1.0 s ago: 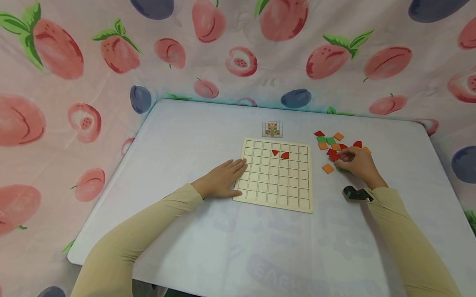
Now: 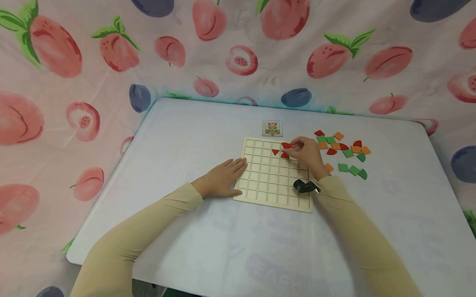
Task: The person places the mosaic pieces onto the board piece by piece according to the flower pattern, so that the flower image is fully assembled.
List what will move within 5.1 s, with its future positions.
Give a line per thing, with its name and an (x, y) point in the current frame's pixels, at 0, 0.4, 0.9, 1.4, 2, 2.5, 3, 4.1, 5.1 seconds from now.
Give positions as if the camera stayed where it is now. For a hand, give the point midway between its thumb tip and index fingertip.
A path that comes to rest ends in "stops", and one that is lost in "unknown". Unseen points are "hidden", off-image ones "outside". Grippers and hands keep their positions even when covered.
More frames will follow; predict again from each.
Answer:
red quarter-circle tile: (286, 145) (271, 149) (267, 151) stops
right hand: (288, 149) (273, 152) (268, 155) (269, 154) (264, 152) (265, 152) (270, 150) (335, 157) (329, 169)

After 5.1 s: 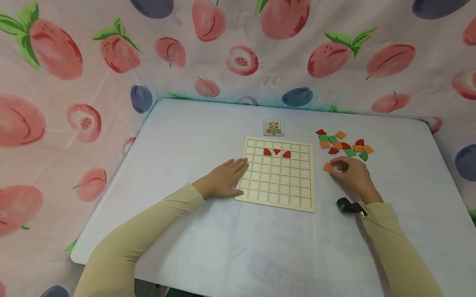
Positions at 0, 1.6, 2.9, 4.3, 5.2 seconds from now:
orange square tile: (329, 167) (297, 160) (286, 162) stops
right hand: (331, 168) (299, 161) (288, 163) (339, 142) (338, 146)

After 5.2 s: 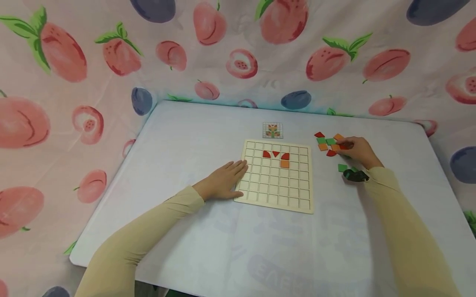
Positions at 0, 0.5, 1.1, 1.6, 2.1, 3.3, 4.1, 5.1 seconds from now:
orange square tile: (335, 148) (336, 147) (331, 146) (293, 152) (278, 161) stops
right hand: (336, 148) (337, 149) (331, 146) (294, 154) (280, 163) (278, 164) (279, 161) (328, 146)

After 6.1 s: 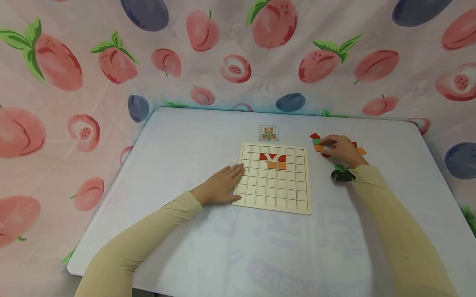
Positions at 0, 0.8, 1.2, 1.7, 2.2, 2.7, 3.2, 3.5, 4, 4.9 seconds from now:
orange square tile: (318, 148) (317, 149) (318, 150) (318, 149) (316, 147) (293, 151) (271, 163) (267, 164) (263, 164) (263, 164)
right hand: (322, 148) (321, 151) (321, 152) (322, 151) (318, 149) (296, 152) (273, 163) (269, 164) (265, 165) (265, 164)

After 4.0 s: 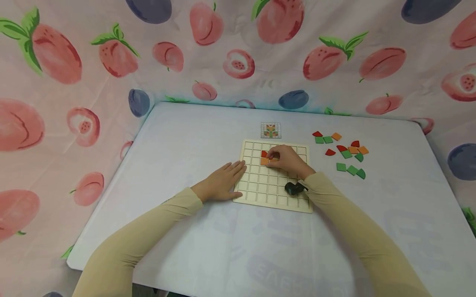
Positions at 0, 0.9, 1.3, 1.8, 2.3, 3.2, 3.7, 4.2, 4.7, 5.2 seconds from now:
right hand: (267, 163) (267, 162) (285, 151) (329, 148) (358, 147) (365, 151) (365, 153) (364, 152) (364, 154) (367, 155)

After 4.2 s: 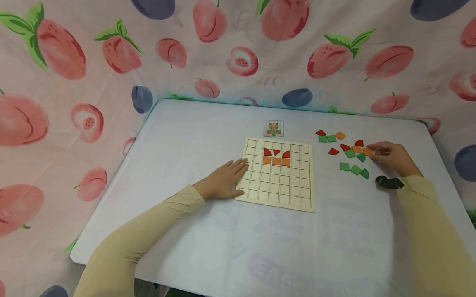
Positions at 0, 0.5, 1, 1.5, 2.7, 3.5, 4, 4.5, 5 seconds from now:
orange square tile: (367, 152) (368, 153) (371, 154) (368, 153) (283, 165) (276, 169) stops
right hand: (368, 152) (368, 154) (371, 155) (368, 153) (286, 166) (277, 170) (277, 171) (277, 171) (281, 169)

